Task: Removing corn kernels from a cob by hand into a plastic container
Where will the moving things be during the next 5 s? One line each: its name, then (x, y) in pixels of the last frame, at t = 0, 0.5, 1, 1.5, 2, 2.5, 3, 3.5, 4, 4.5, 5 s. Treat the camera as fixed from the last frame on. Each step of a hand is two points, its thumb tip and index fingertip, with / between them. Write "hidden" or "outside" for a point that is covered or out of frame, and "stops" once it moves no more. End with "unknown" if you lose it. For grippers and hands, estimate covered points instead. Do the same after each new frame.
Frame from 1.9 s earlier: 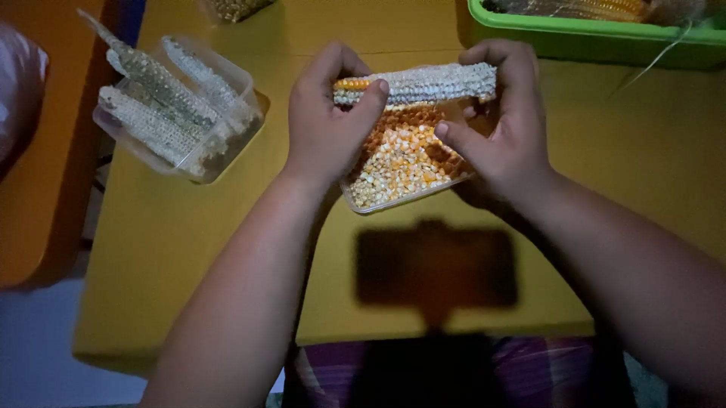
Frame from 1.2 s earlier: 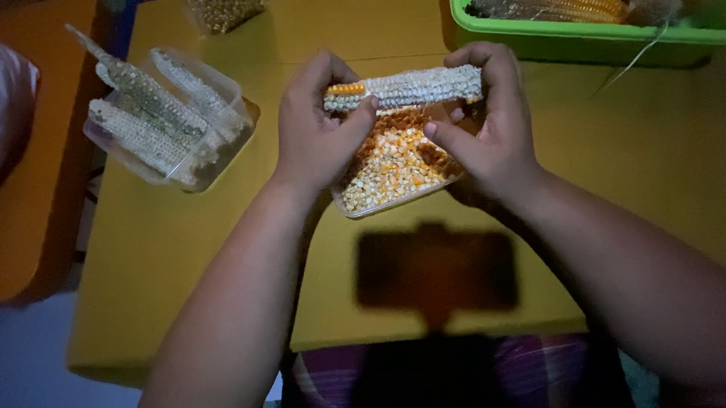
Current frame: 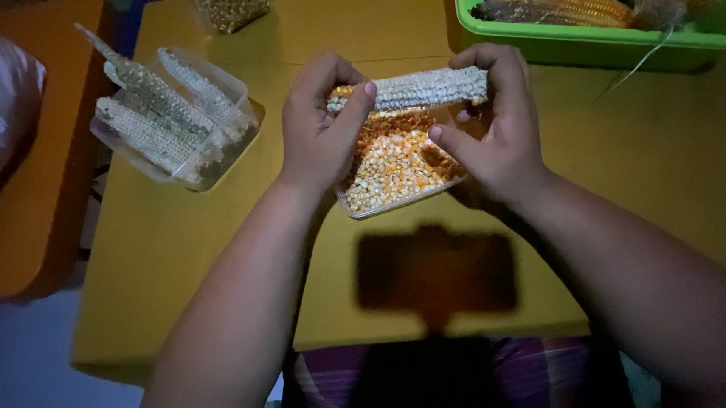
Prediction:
left hand: (369, 84)/(359, 96) (375, 106)/(357, 97) (367, 91)/(354, 97) (361, 90)/(351, 98) (369, 117)/(364, 92) (363, 88)/(357, 96) (373, 106)/(366, 89) (361, 89)/(359, 92) (371, 118)/(365, 91) (355, 92)/(363, 88) (359, 87)/(369, 84)

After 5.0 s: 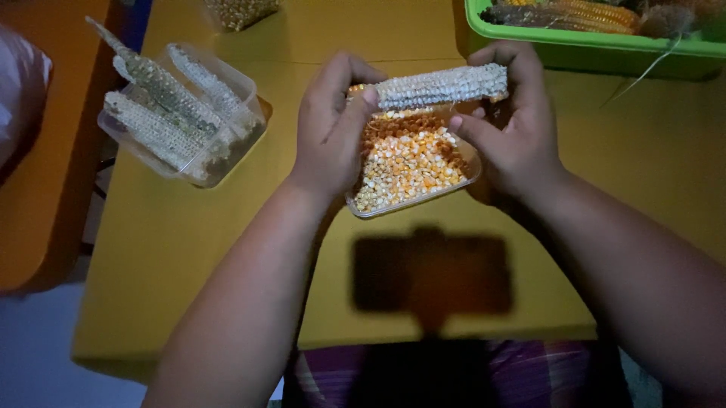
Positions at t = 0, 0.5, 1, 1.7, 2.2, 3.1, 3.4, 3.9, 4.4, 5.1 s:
partly shelled corn cob with orange kernels: (427, 88) (424, 89) (425, 89) (426, 90) (430, 89) (427, 89) (428, 88) (424, 88) (427, 86) (446, 79)
left hand: (373, 86)/(381, 84) (364, 102)/(375, 88) (366, 105)/(375, 88) (368, 99)/(379, 84) (370, 90)/(385, 87) (358, 104)/(380, 84) (373, 112)/(381, 85) (349, 78)/(376, 66) (360, 111)/(368, 64) (349, 68)/(379, 78)
right hand: (457, 118)/(478, 65) (453, 120)/(475, 69) (452, 123)/(476, 70) (455, 119)/(479, 68) (460, 115)/(482, 65) (457, 115)/(479, 65) (460, 115)/(480, 66) (456, 115)/(475, 68) (458, 116)/(478, 66) (480, 94)/(512, 52)

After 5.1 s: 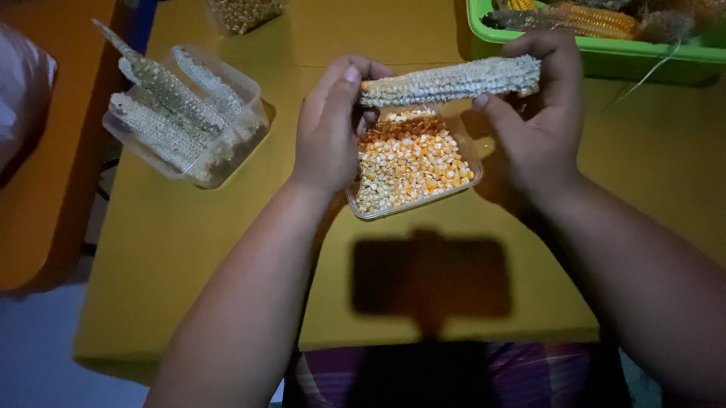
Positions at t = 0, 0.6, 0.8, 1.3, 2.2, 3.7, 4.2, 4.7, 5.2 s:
partly shelled corn cob with orange kernels: (449, 83) (453, 78) (455, 78) (455, 77) (458, 77) (435, 94) (404, 104) (399, 115) (404, 122)
left hand: (354, 71)/(383, 81) (367, 105)/(390, 73) (372, 110)/(394, 75) (367, 106)/(399, 70) (365, 113)/(404, 76) (410, 94)/(375, 95) (410, 101)/(340, 126) (423, 130)/(377, 116) (432, 138)/(385, 124)
right hand: (482, 98)/(514, 57) (488, 90)/(521, 54) (491, 91)/(524, 54) (489, 92)/(522, 53) (493, 89)/(528, 51) (468, 91)/(493, 79) (450, 122)/(455, 71) (447, 118)/(445, 108) (448, 117)/(434, 98)

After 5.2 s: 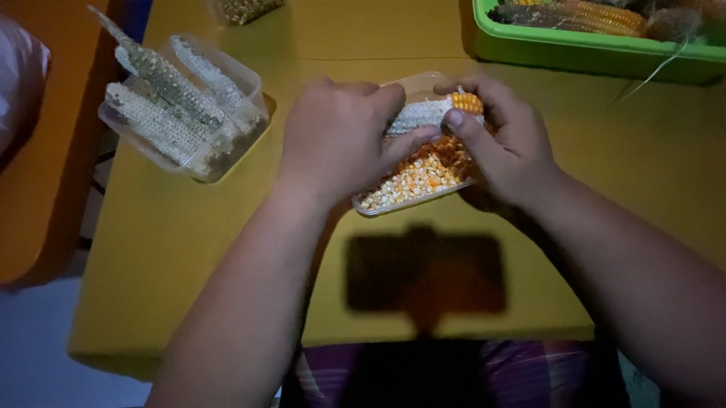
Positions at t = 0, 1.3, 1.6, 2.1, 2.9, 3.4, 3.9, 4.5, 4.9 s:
right hand: (453, 112)/(439, 92) (442, 140)/(439, 96) (452, 122)/(439, 95) (459, 133)/(445, 102) (457, 131)/(444, 102) (459, 118)/(444, 95) (459, 132)/(442, 101) (461, 113)/(440, 98) (457, 135)/(444, 94)

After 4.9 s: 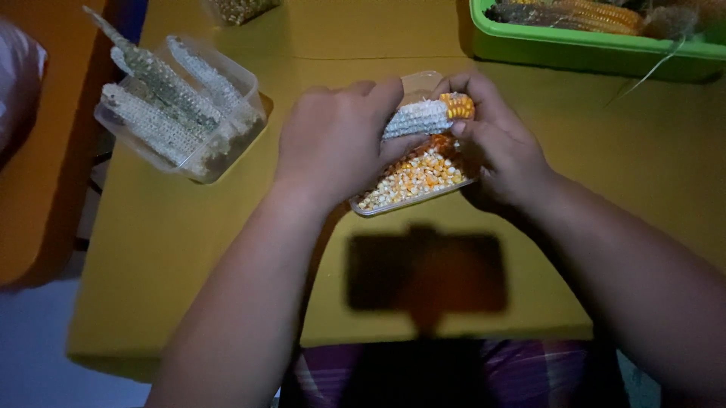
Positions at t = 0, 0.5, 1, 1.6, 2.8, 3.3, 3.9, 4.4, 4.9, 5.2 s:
right hand: (454, 134)/(440, 94) (452, 143)/(440, 96) (456, 129)/(443, 89) (473, 112)/(442, 87) (464, 122)/(443, 87) (461, 146)/(428, 89) (453, 108)/(442, 93) (456, 131)/(441, 87) (455, 118)/(442, 92) (453, 127)/(441, 92)

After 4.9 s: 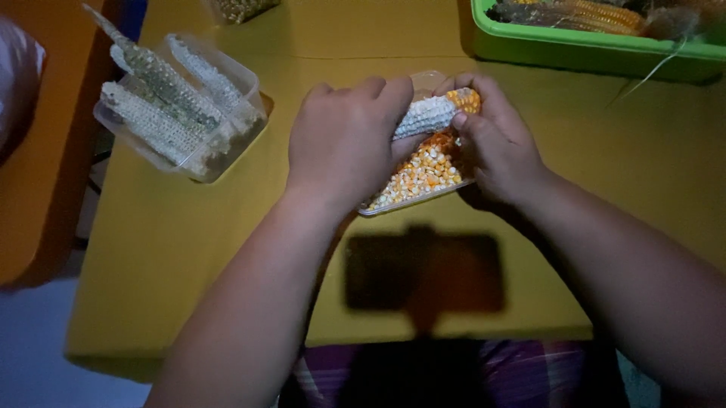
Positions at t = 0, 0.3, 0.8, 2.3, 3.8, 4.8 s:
right hand: (457, 118)/(444, 91) (455, 127)/(443, 92) (459, 108)/(445, 91) (461, 116)/(448, 91) (439, 130)/(442, 96) (440, 129)/(444, 99)

